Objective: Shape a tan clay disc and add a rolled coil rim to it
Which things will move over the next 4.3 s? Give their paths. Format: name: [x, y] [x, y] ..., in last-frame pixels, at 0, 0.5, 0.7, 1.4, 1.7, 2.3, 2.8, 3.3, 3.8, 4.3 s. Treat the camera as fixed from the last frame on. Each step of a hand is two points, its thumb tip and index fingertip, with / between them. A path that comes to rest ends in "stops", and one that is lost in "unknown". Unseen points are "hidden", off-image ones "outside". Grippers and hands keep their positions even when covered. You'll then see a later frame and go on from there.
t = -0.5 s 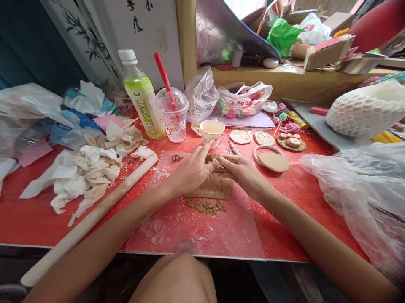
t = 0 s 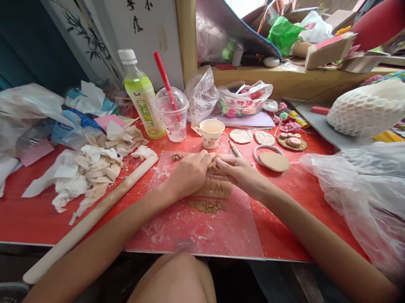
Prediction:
left hand: [213, 167]/[215, 156] [208, 166]/[211, 164] [206, 165]/[216, 146] [210, 162]/[215, 158] [205, 157]/[214, 153] [213, 160]/[221, 154] [211, 170]/[216, 165] [203, 166]/[206, 169] [210, 160]/[211, 163] [207, 149]/[212, 152]
right hand: [215, 161]/[203, 161] [210, 167]/[203, 166] [216, 160]/[209, 157] [219, 159]/[215, 161] [217, 163]/[211, 159] [220, 159]/[214, 158] [216, 163]/[215, 151] [217, 162]/[209, 158] [212, 168]/[205, 165] [211, 168]/[208, 168]

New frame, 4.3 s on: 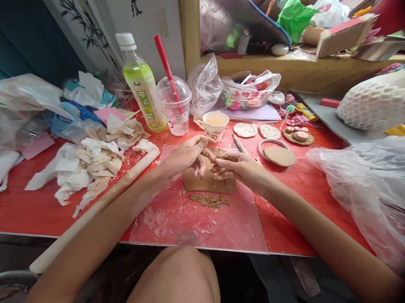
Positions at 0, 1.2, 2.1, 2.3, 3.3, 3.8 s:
small lump of wet tan clay: [216, 155] [211, 151] [208, 149] [205, 147] [211, 153] [210, 155]
left hand: [210, 142]/[215, 145] [209, 138]/[212, 145] [212, 147]/[211, 150] [211, 145]/[208, 150] [210, 153]/[213, 150] [208, 159]/[212, 154]
right hand: [214, 162]/[210, 162] [220, 154]/[219, 155] [219, 155]/[217, 157] stops

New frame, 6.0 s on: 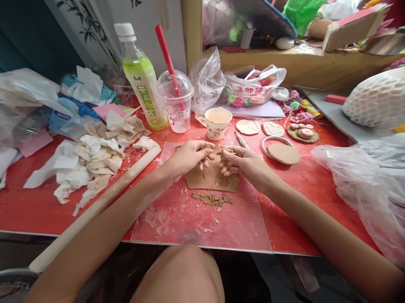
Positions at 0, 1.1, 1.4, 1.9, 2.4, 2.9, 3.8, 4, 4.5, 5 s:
small lump of wet tan clay: [213, 151] [213, 149] [209, 150] [207, 142] [207, 146] [210, 145] [206, 150] [206, 143] [210, 145] [205, 150]
left hand: [213, 152]/[219, 149] [212, 145]/[219, 144] [208, 150]/[218, 148] [215, 147]/[217, 131] [211, 148]/[219, 145] [220, 148]/[220, 141] [204, 151]/[213, 153] [204, 142]/[211, 142] [212, 148]/[217, 139] [206, 148]/[212, 151]
right hand: [221, 153]/[219, 157] [223, 152]/[221, 155] [223, 151]/[222, 155] [224, 148]/[224, 156] [221, 152]/[223, 160] [228, 143]/[216, 156] [228, 143]/[222, 158] [220, 159]/[218, 153] [223, 155]/[221, 164] [228, 148]/[232, 161]

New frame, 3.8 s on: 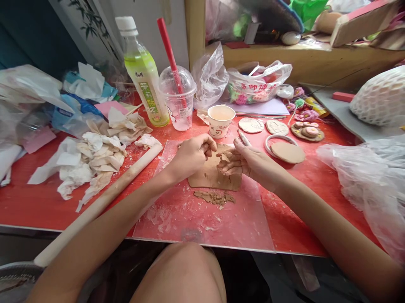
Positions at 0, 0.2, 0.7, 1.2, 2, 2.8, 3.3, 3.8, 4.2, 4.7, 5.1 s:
small lump of wet tan clay: [208, 147] [208, 140] [212, 143] [207, 147] [219, 150] [205, 138] [206, 130] [210, 144] [212, 143] [207, 138] [209, 139]
left hand: [206, 148]/[215, 151] [207, 140]/[213, 140] [214, 145]/[220, 136] [208, 145]/[214, 149] [222, 154]/[228, 139] [210, 133]/[215, 136] [214, 144]/[215, 119] [218, 136]/[220, 143] [211, 137]/[217, 144] [222, 141]/[212, 144] [209, 142]/[216, 144]
right hand: [230, 140]/[224, 156] [223, 157]/[221, 151] [226, 153]/[224, 161] [231, 145]/[235, 158] [257, 124]/[211, 149] [258, 122]/[217, 144] [254, 125]/[222, 147] [249, 130]/[222, 150] [247, 131]/[221, 150] [247, 132]/[223, 151] [250, 129]/[224, 149]

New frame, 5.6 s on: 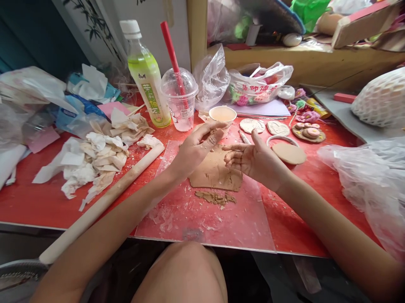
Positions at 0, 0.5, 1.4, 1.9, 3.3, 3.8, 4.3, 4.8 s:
small lump of wet tan clay: [209, 136] [209, 135] [208, 140] [211, 143] [212, 145] [227, 152] [229, 151] [232, 155]
left hand: [223, 134]/[228, 127] [221, 139]/[221, 125] [213, 139]/[220, 146] [222, 136]/[220, 147] [211, 143]/[223, 141] [229, 160]/[232, 130] [226, 160]/[234, 141] [226, 163]/[237, 147]
right hand: [252, 130]/[226, 149] [252, 131]/[227, 148] [252, 132]/[228, 147] [252, 131]/[226, 148] [244, 133]/[224, 150] [228, 153]/[226, 156] [234, 144]/[222, 146] [263, 123]/[229, 135]

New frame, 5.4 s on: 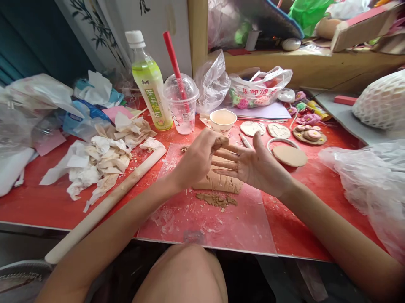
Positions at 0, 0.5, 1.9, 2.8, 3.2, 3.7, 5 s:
small lump of wet tan clay: [221, 142] [230, 151] [233, 160] [212, 142] [210, 141] [210, 147] [197, 136]
left hand: [216, 150]/[227, 142] [230, 154]/[231, 143] [236, 169]/[239, 157] [215, 130]/[218, 144] [212, 137]/[214, 146] [216, 134]/[216, 147] [211, 128]/[212, 129]
right hand: [254, 128]/[216, 142] [233, 147]/[227, 153] [257, 129]/[222, 143] [255, 126]/[229, 136] [250, 129]/[227, 139] [250, 129]/[225, 144] [248, 130]/[230, 148]

